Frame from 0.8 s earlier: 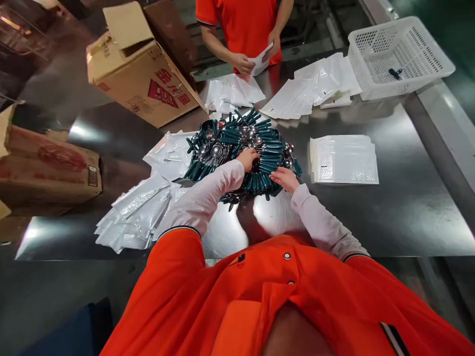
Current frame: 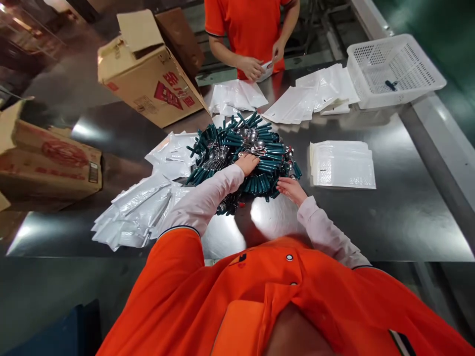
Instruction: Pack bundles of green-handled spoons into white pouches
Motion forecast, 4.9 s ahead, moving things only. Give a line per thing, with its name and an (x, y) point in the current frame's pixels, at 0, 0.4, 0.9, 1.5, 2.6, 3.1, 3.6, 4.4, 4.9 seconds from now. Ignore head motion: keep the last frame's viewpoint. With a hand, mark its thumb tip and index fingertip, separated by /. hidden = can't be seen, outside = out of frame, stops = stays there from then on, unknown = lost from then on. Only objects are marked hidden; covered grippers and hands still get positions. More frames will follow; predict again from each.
bundle of green-handled spoons: (266, 158) (263, 157) (252, 135) (279, 195) (276, 230) (273, 237) (278, 222) (268, 211) (272, 220)
white pouch: hidden hidden hidden hidden hidden hidden (341, 185) (340, 174) (305, 227)
left hand: (252, 167)/(258, 161) (253, 168)/(260, 162) (251, 149)/(254, 145) (283, 220)/(279, 203) (274, 220)/(277, 219) unknown
right hand: (275, 182)/(277, 179) (273, 190)/(275, 187) (268, 182)/(271, 179) (270, 196)/(280, 177) (260, 241)/(265, 229) (261, 241)/(263, 229) (265, 230)/(265, 220) (318, 191)/(318, 187) (288, 216)/(288, 219)

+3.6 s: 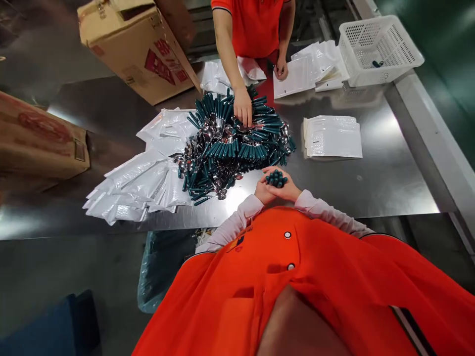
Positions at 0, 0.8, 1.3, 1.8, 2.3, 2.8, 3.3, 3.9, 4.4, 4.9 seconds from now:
bundle of green-handled spoons: (275, 180) (265, 180) (268, 191) (265, 189) (261, 186) hidden hidden hidden hidden hidden
white pouch: (332, 137) (331, 143) (300, 189) (299, 174) (295, 177) (292, 209) (284, 237) (277, 215) (274, 215) (265, 209)
right hand: (264, 188)/(264, 179) (310, 163)/(310, 160) (283, 186)/(283, 189) (277, 188)/(274, 189) (274, 188)/(270, 190) (276, 200)/(277, 194) (268, 216)/(263, 212) (276, 193)/(272, 189) (270, 187)/(267, 188) (266, 182)/(268, 179)

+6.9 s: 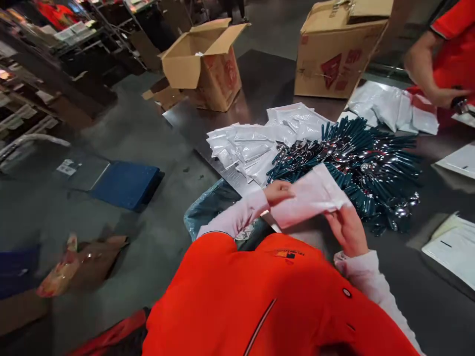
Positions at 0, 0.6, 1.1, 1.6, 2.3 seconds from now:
white pouch: (308, 197) (264, 158) (266, 161) (266, 161) hidden
left hand: (289, 184)/(287, 185) (263, 159)/(260, 150) (265, 180)/(264, 176) (364, 180)/(374, 180) (366, 182)/(370, 172)
right hand: (344, 203)/(336, 195) (314, 229)/(312, 230) (311, 232)/(310, 232) (345, 257)/(341, 256) (364, 260)/(360, 258)

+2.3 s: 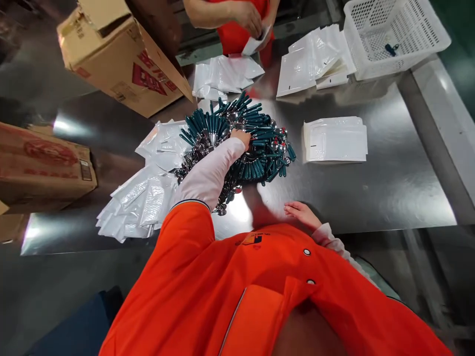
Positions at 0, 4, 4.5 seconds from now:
bundle of green-handled spoons: (255, 138) (261, 213) (273, 199)
white pouch: (335, 140) (339, 142) (306, 198)
left hand: (250, 149)/(249, 138) (266, 216)/(267, 210) (268, 205)/(263, 202)
right hand: (284, 208)/(284, 206) (311, 147)/(313, 145) (283, 203)/(282, 202)

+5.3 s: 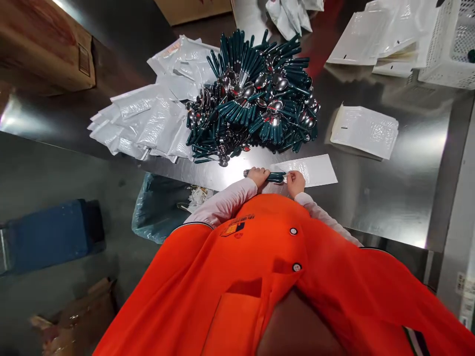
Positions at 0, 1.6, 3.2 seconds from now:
white pouch: (306, 173) hidden (261, 173)
left hand: (267, 176)/(266, 174) (281, 156)/(300, 143) (212, 135)/(212, 138)
right hand: (287, 174)/(286, 174) (256, 164)/(261, 159) (272, 162)/(274, 169)

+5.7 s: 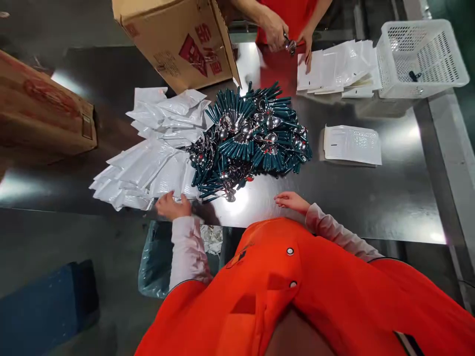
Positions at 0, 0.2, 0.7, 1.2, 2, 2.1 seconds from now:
bundle of green-handled spoons: hidden hidden hidden (262, 126) (263, 158) (273, 159)
left hand: (190, 186)/(184, 181) (232, 149)/(229, 147) (255, 133)/(251, 129) (264, 132)/(262, 128) (264, 145)/(266, 147) (272, 152)/(277, 151)
right hand: (274, 203)/(275, 201) (276, 205)/(276, 203) (284, 205)/(284, 204) (292, 196)/(291, 196) (295, 165)/(293, 164) (282, 173)/(278, 168)

